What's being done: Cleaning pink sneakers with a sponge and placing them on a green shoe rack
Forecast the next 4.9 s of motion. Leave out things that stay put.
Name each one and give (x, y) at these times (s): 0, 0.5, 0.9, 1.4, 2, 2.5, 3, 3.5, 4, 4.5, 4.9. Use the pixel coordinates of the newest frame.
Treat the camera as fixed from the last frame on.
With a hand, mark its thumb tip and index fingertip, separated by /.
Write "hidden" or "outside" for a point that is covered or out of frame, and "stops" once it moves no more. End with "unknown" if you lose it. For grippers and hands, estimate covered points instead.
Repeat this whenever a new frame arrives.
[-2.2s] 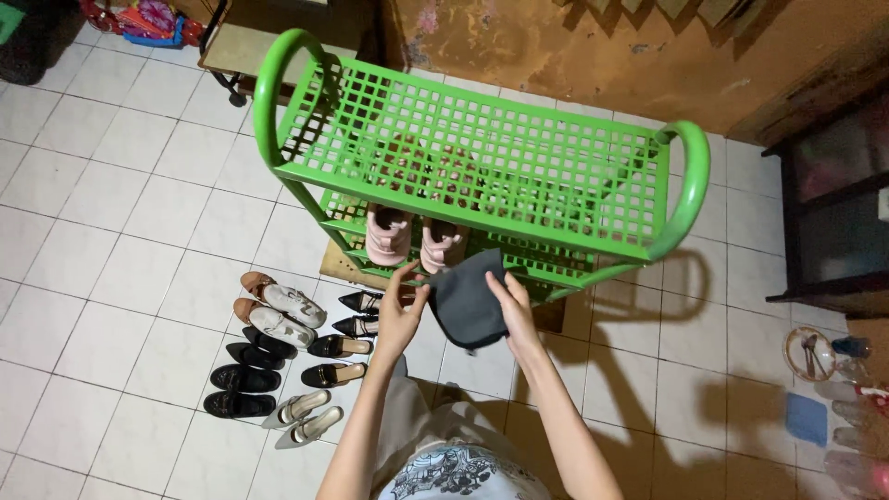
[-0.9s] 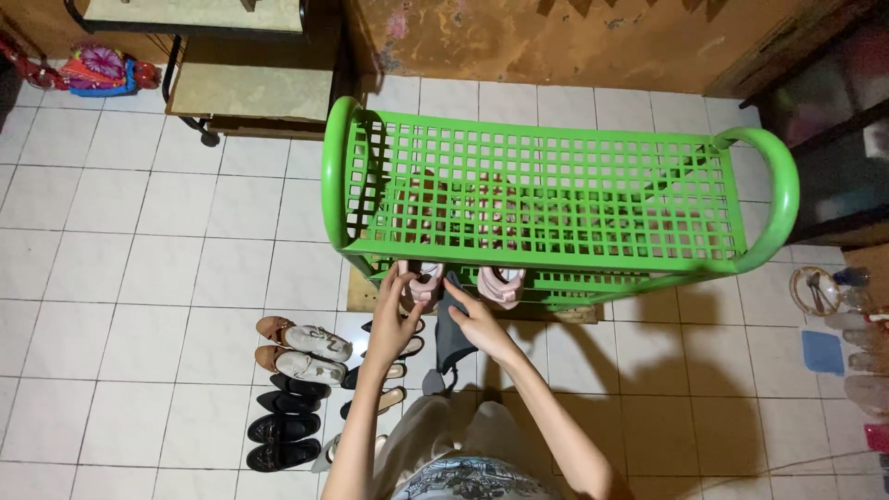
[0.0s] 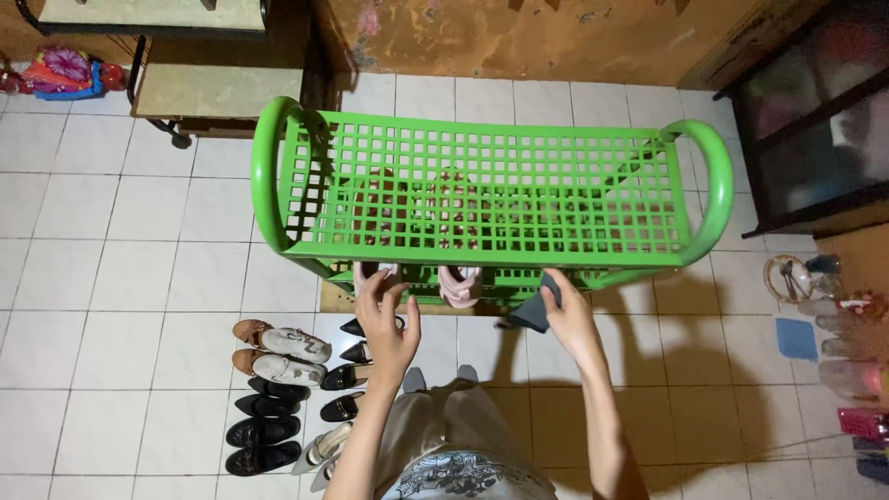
dark grey sponge cloth: (532, 310) (512, 295) (501, 279) (520, 283) (522, 286) (521, 286) (508, 290) hidden hidden hidden hidden
pink sneaker: (458, 272) (462, 268) (468, 271) (471, 290) (469, 297) (470, 298) (459, 294) (449, 316) (442, 327) stops
left hand: (411, 299)/(404, 286) (464, 290)/(449, 270) (475, 300)/(451, 262) (485, 351)/(479, 327) (492, 345)/(474, 327) (508, 350)/(473, 320) (478, 340)/(457, 340) (430, 374)/(409, 380) (402, 386)/(392, 348) (406, 367)/(402, 343) (400, 365)/(390, 337)
right hand: (544, 288)/(547, 268) (526, 268)/(523, 264) (512, 262)/(513, 259) (485, 300)/(494, 273) (484, 311)/(494, 278) (481, 313)/(497, 281) (494, 291)/(488, 286) (493, 285)/(485, 275) (498, 322)/(463, 296) (498, 324)/(474, 298) (505, 331)/(469, 302)

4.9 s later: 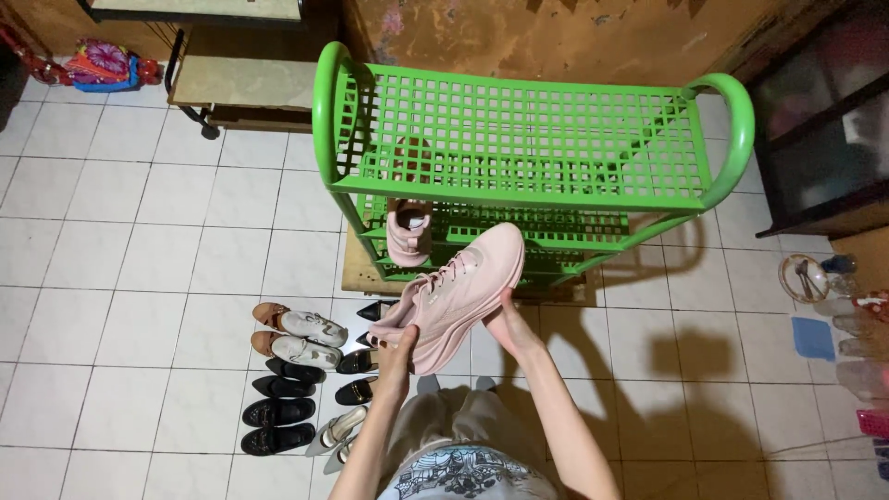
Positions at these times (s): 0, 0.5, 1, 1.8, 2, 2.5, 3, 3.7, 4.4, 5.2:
dark grey sponge cloth: hidden (543, 303) (530, 259) (481, 281) (481, 285) (472, 280) (480, 251) (425, 272) (383, 298) (444, 280)
pink sneaker: (454, 297) (449, 288) (467, 283) (489, 266) (491, 265) (475, 264) (436, 279) (409, 275) (415, 267) (432, 271)
left hand: (412, 327)/(403, 305) (416, 319)/(404, 305) (450, 310)/(435, 299) (460, 300)/(439, 281) (459, 305)/(444, 287) (448, 300)/(429, 281) (408, 306)/(393, 286) (380, 300)/(372, 280) (375, 301)/(372, 284) (412, 299)/(400, 280)
right hand: (510, 295)/(477, 277) (557, 280)/(551, 260) (539, 286)/(526, 281) (487, 304)/(481, 271) (491, 311)/(483, 281) (477, 307)/(475, 268) (472, 272)/(473, 249) (426, 295)/(431, 275) (389, 320)/(384, 289) (442, 293)/(446, 273)

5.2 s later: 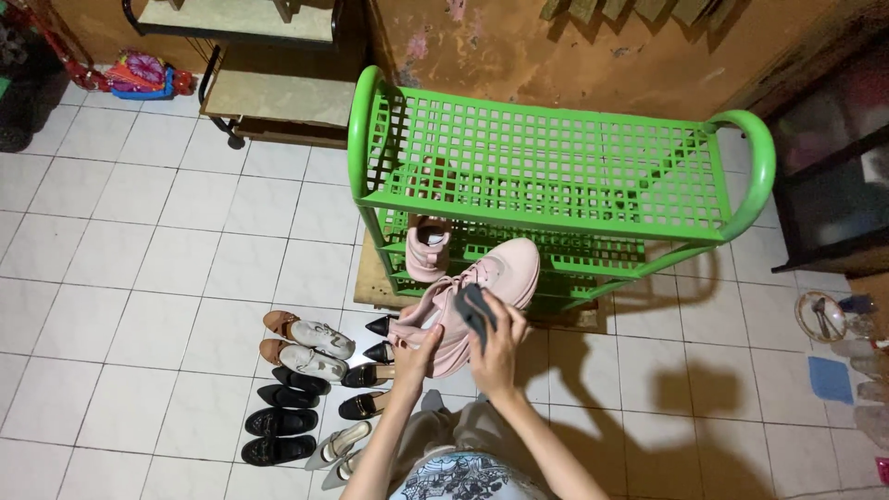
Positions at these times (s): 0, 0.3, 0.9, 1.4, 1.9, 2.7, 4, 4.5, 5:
dark grey sponge cloth: (474, 311) (461, 317) (549, 278) (506, 332) (575, 293) (547, 326) (558, 351) (548, 319) (536, 288)
pink sneaker: (460, 300) (476, 285) (483, 303) (504, 301) (517, 321) (527, 309) (536, 310) (533, 313) (512, 315)
left hand: (440, 328)/(427, 308) (441, 319)/(430, 299) (464, 325)/(447, 307) (480, 339)/(462, 319) (499, 349)/(477, 330) (506, 347)/(484, 328) (513, 350)/(492, 328) (515, 347)/(491, 325) (503, 338)/(480, 316)
right hand: (472, 324)/(475, 304) (465, 340)/(461, 307) (543, 289)/(545, 264) (516, 353)/(508, 320) (572, 311)/(567, 286) (554, 346)/(541, 322) (570, 367)/(553, 343) (560, 341)/(540, 311) (544, 306)/(527, 280)

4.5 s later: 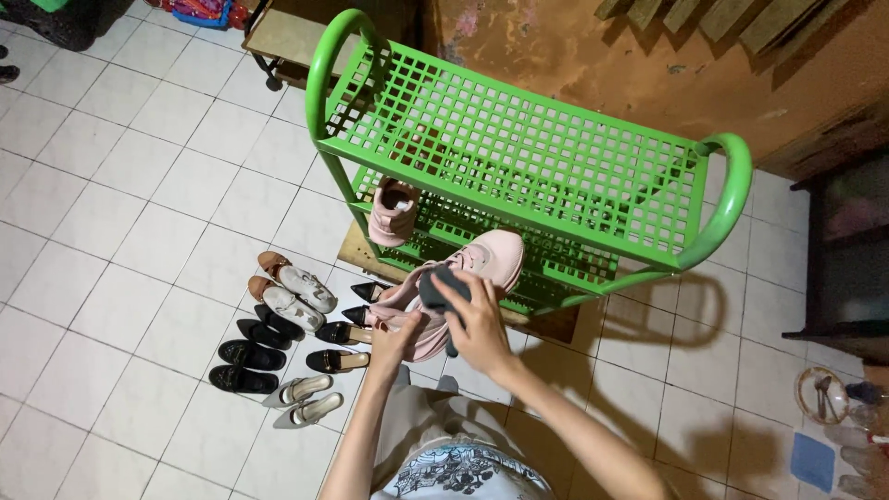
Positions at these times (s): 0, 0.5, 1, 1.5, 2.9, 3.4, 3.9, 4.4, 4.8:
dark grey sponge cloth: (442, 289) (442, 258) (390, 271) (377, 268) (366, 273) (450, 255) (418, 263) (523, 261) (520, 254)
pink sneaker: (447, 287) (422, 282) (407, 254) (399, 245) (398, 251) (387, 264) (388, 265) (407, 273) (429, 273)
left hand: (418, 314)/(406, 290) (403, 300)/(394, 277) (366, 272)/(365, 256) (362, 268)/(359, 250) (347, 267)/(352, 251) (347, 272)/(352, 255) (357, 278)/(358, 257) (362, 287)/(364, 266) (389, 303)/(387, 263)
right hand: (450, 313)/(434, 278) (446, 278)/(433, 248) (401, 294)/(379, 260) (380, 293)/(375, 253) (359, 291)/(365, 258) (443, 259)/(469, 231) (400, 281)/(398, 254) (541, 264)/(527, 281) (517, 260)/(511, 256)

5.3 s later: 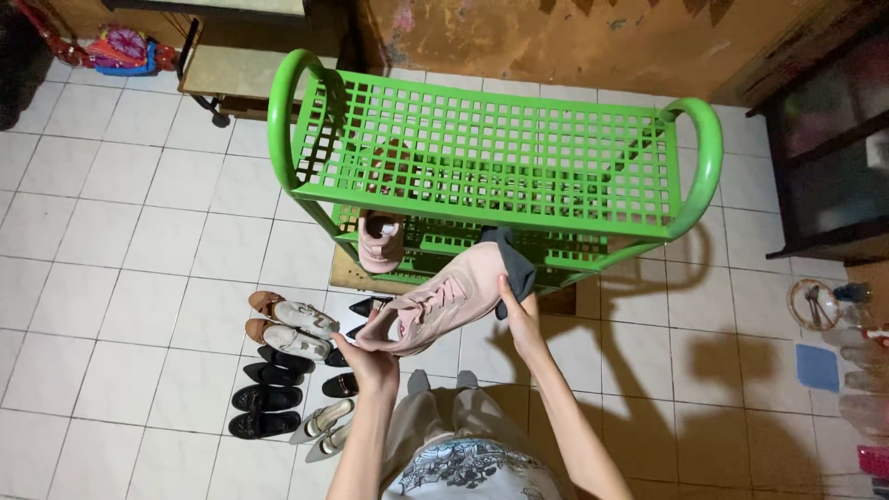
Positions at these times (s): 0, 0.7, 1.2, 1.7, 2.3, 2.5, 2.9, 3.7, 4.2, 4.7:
dark grey sponge cloth: (515, 267) (522, 267) (513, 263) (513, 290) (465, 279) (468, 281) (467, 297) (478, 277) (482, 300) (501, 273)
pink sneaker: (439, 299) (446, 302) (439, 302) (417, 296) (409, 309) (411, 308) (407, 288) (415, 290) (424, 285) (438, 294)
left hand: (331, 333)/(376, 306) (387, 319)/(418, 326) (384, 317)/(412, 319) (349, 312)/(381, 306) (348, 307)/(381, 306) (353, 307)/(390, 306) (334, 300)/(376, 303) (348, 297)/(382, 295) (349, 295)/(383, 291) (372, 300)/(400, 295)
right hand: (502, 279)/(503, 259) (509, 271)/(511, 248) (506, 266)/(506, 244) (526, 309)/(524, 285) (454, 305)/(459, 263) (459, 307)/(464, 269) (460, 314)/(458, 289) (485, 285)/(478, 268) (477, 296)/(482, 286) (495, 285)/(493, 269)

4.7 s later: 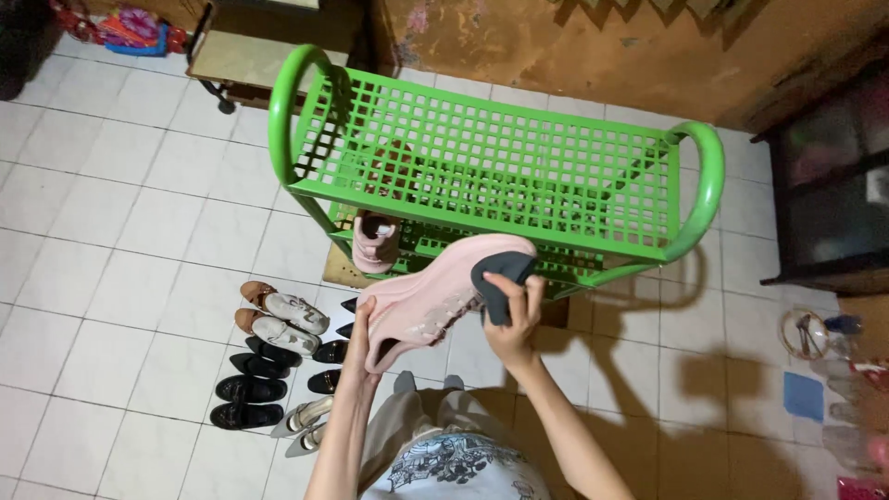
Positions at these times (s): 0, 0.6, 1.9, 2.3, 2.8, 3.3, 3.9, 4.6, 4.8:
dark grey sponge cloth: (501, 281) (537, 277) (480, 297) (465, 290) (414, 336) (442, 278) (440, 290) (471, 316) (438, 340)
pink sneaker: (436, 297) (447, 308) (433, 304) (421, 302) (435, 288) (393, 304) (387, 317) (399, 292) (410, 290)
left hand: (370, 300)/(399, 296) (392, 312)/(401, 300) (397, 309)/(385, 308) (384, 305)/(367, 301) (370, 294)/(365, 294) (349, 302)/(337, 299) (356, 313)/(338, 300) (326, 305)/(336, 303) (338, 308)/(360, 295)
right hand: (494, 292)/(494, 276) (528, 284)/(534, 269) (466, 334)/(454, 294) (453, 317)/(445, 280) (379, 373)/(371, 331) (429, 306)/(433, 266) (421, 313)/(417, 282) (515, 305)/(493, 276) (458, 315)/(444, 300)

